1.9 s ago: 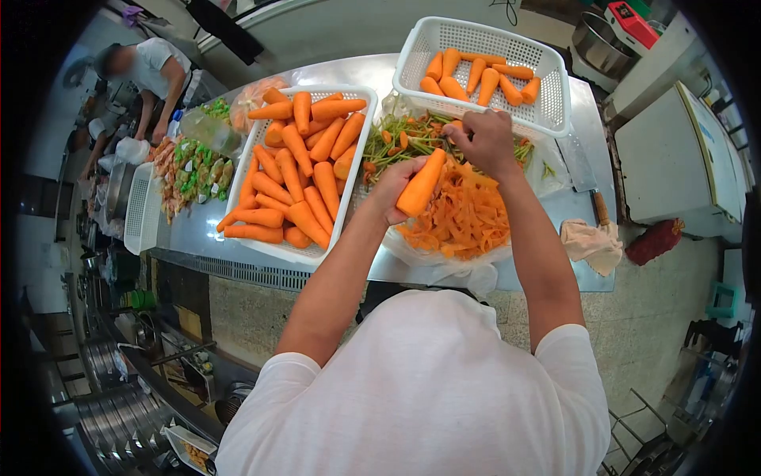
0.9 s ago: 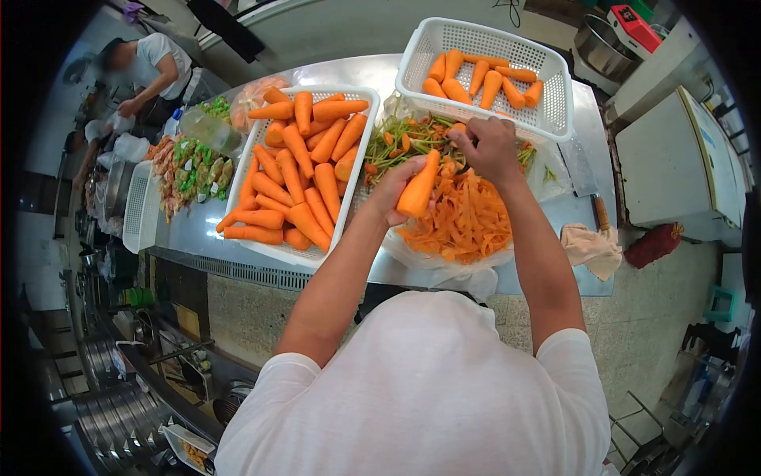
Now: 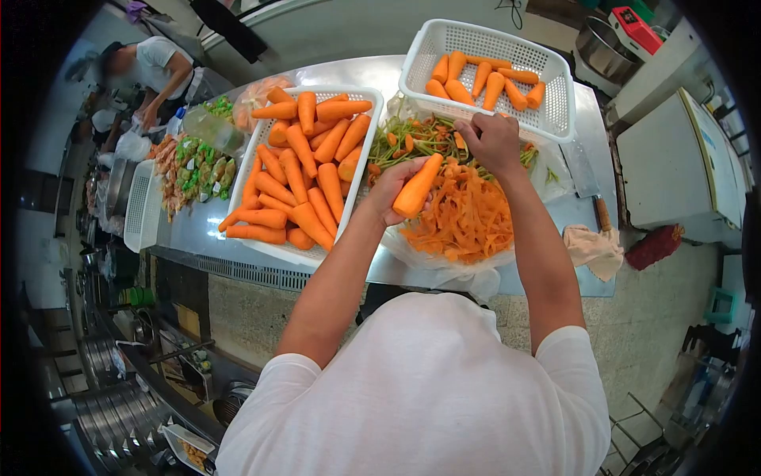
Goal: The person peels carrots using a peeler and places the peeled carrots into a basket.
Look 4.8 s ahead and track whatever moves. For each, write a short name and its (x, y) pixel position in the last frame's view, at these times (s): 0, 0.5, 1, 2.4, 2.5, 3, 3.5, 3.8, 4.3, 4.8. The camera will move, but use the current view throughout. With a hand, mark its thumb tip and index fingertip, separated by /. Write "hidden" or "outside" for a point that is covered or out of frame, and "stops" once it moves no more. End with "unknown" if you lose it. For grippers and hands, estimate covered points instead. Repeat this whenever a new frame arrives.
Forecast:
black vegetable peeler: (474, 133) (480, 130) (475, 136) (498, 180) (507, 181) (528, 197) (461, 172) (454, 167) stops
tapered orange carrot: (417, 187) (419, 182) (420, 181) (446, 111) (453, 82) (549, 86) stops
long orange carrot: (301, 149) (301, 149) (301, 149) (301, 149) (301, 149) (300, 135) (428, 189) (427, 195) (426, 189) (426, 186)
left hand: (418, 159)/(435, 163) (419, 159)/(437, 158) (419, 154)/(437, 158) (425, 96)/(432, 96) (430, 93)/(427, 84) (306, 131)/(284, 110) (426, 160)/(437, 159) (433, 165)/(439, 170) (432, 160)/(439, 168) (437, 159)/(439, 163)
right hand: (457, 127)/(477, 137) (461, 125)/(480, 135) (454, 130)/(476, 142) (501, 155)/(505, 175) (514, 162)/(513, 182) (536, 187)/(533, 204) (459, 151)/(473, 162) (451, 143)/(462, 154) (450, 141)/(460, 152) (444, 140)/(461, 151)

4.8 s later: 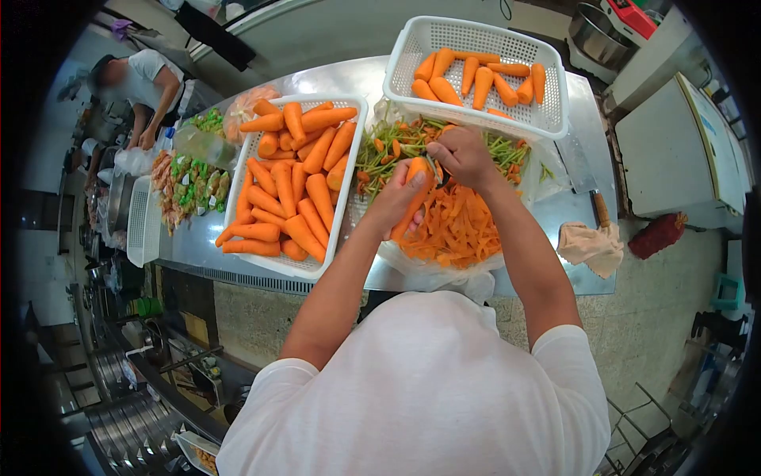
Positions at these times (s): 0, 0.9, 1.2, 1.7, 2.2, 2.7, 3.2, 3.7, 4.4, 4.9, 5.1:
black vegetable peeler: (439, 171) (440, 157) (443, 152) (431, 163) (438, 165) (450, 141) (453, 137) (502, 144) (427, 202) (420, 199) (446, 163)
long orange carrot: (411, 195) (406, 193) (404, 193) (398, 191) (393, 193) (389, 204) (391, 202) (368, 156) (409, 175) (414, 183) (413, 187)
left hand: (421, 167)/(425, 170) (404, 166)/(418, 165) (399, 162)/(417, 168) (387, 158)/(407, 158) (395, 163)/(403, 167) (383, 169)/(412, 180) (390, 167)/(408, 179) (336, 160)/(336, 150) (397, 159)/(418, 165) (406, 166)/(423, 170) (403, 166)/(422, 175)
right hand: (427, 147)/(447, 156) (426, 143)/(445, 149) (427, 140)/(449, 148) (417, 146)/(438, 152) (425, 144)/(448, 154) (434, 129)/(457, 145) (446, 122)/(453, 149) (508, 130)/(488, 132) (419, 194)/(446, 189) (413, 194)/(439, 183) (431, 148)/(455, 149)

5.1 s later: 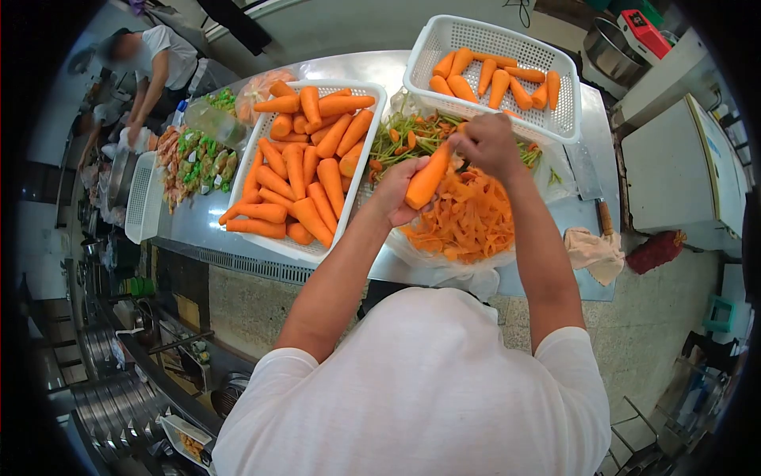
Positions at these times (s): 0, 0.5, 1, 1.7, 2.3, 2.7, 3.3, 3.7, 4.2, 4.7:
black vegetable peeler: (463, 156) (442, 187) (443, 175) (464, 148) (424, 197) (449, 169) (419, 205) (481, 144) (455, 155) (421, 205)
long orange carrot: (429, 176) (430, 176) (421, 182) (415, 181) (419, 178) (414, 180) (414, 185) (408, 189) (423, 194) (416, 185)
right hand: (450, 140)/(473, 143) (433, 168)/(455, 167) (433, 154)/(455, 155) (451, 139)/(474, 147) (417, 177)/(440, 171) (435, 157)/(460, 158) (408, 191)/(430, 183) (463, 126)/(481, 140) (445, 143)/(467, 145) (416, 197)/(440, 187)

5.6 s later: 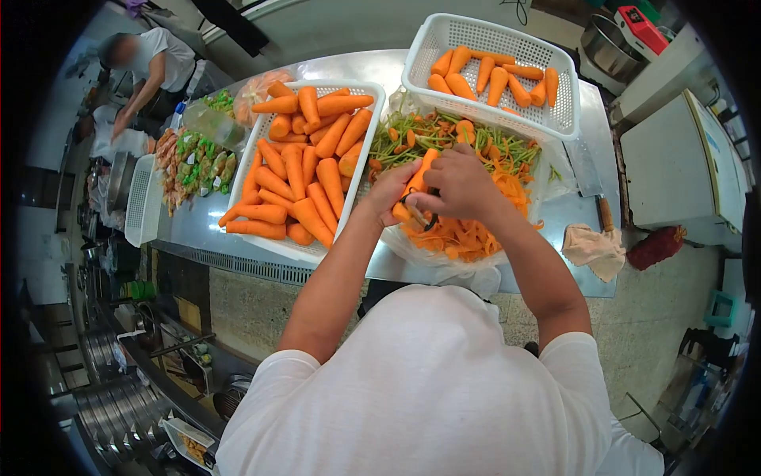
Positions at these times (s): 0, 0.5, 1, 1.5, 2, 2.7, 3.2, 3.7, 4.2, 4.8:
black vegetable peeler: (422, 208) (494, 144) (530, 164) (515, 169) (514, 178) (467, 167) (462, 165) (457, 165) (454, 171) (463, 164)
long orange carrot: (415, 186) (410, 190) (457, 84) (527, 88) stops
thick orange carrot: (333, 136) (333, 136) (333, 136) (332, 135) (343, 155) (431, 202) (432, 194) stops
left hand: (417, 157)/(436, 166) (422, 168)/(435, 173) (391, 104)/(378, 89) (333, 151)/(316, 144) (323, 124)/(352, 112) (437, 178)/(448, 181) (432, 163)/(446, 172) (431, 163)/(438, 170) (429, 161)/(437, 170) (423, 160)/(439, 175)
right hand: (412, 200)/(437, 191) (486, 127)/(505, 148) (520, 170)/(525, 169) (508, 178)/(509, 168) (506, 188)/(510, 173) (463, 150)/(479, 163) (454, 151)/(468, 160) (449, 150)/(468, 159) (444, 150)/(464, 160) (454, 142)/(473, 153)

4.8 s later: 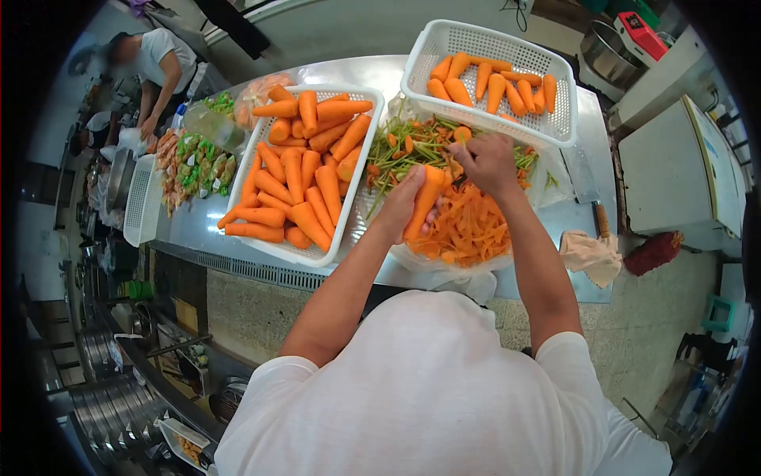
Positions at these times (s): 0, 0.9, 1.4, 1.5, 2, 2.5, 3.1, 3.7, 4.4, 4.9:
black vegetable peeler: (460, 170) (453, 184) (473, 161) (479, 161) (459, 200) (452, 173) (444, 177) (452, 172) (459, 159) (470, 149)
thick orange carrot: (424, 201) (421, 203) (415, 202) (418, 193) (421, 163) (417, 185) (421, 189) stops
left hand: (421, 166)/(436, 181) (417, 174)/(434, 190) (421, 171)/(429, 178) (432, 173)/(427, 165) (407, 141)/(432, 151) (414, 160)/(432, 172) (418, 160)/(434, 162) (421, 163)/(435, 171) (426, 170)/(445, 175) (423, 166)/(442, 164)
right hand: (451, 148)/(470, 160) (443, 164)/(466, 174) (468, 140)/(486, 161) (474, 140)/(490, 164) (449, 171)/(468, 179) (435, 156)/(461, 165) (431, 160)/(457, 156) (436, 156)/(464, 153) (447, 150)/(474, 154) (461, 136)/(486, 142)

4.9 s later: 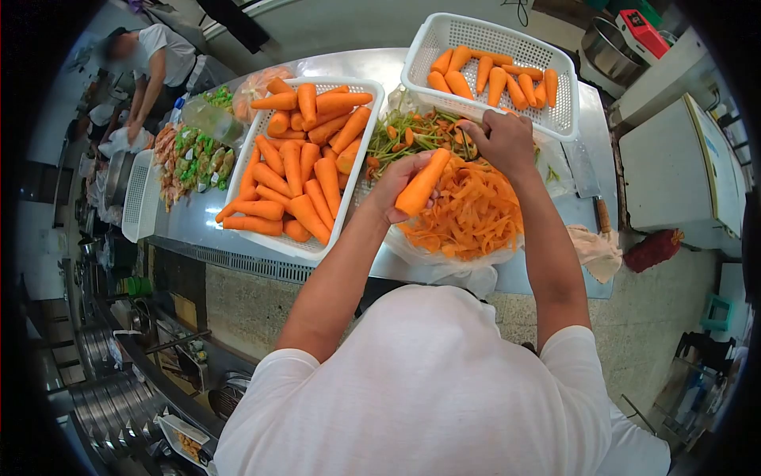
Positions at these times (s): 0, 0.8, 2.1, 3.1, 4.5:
black vegetable peeler: (471, 142) (448, 171) (492, 154) (501, 189) (463, 165)
thick orange carrot: (422, 183) (419, 187) (402, 188) (500, 86) (500, 86)
orange carrot: (291, 165) (291, 165) (291, 165) (291, 159) (416, 194)
left hand: (424, 158)/(443, 157) (423, 157)/(440, 157) (406, 158)/(431, 158) (297, 152)/(286, 142) (416, 165)/(428, 162)
right hand: (462, 128)/(488, 135) (436, 150)/(460, 150) (488, 136)/(504, 155) (506, 164)/(512, 184) (452, 140)/(469, 155)

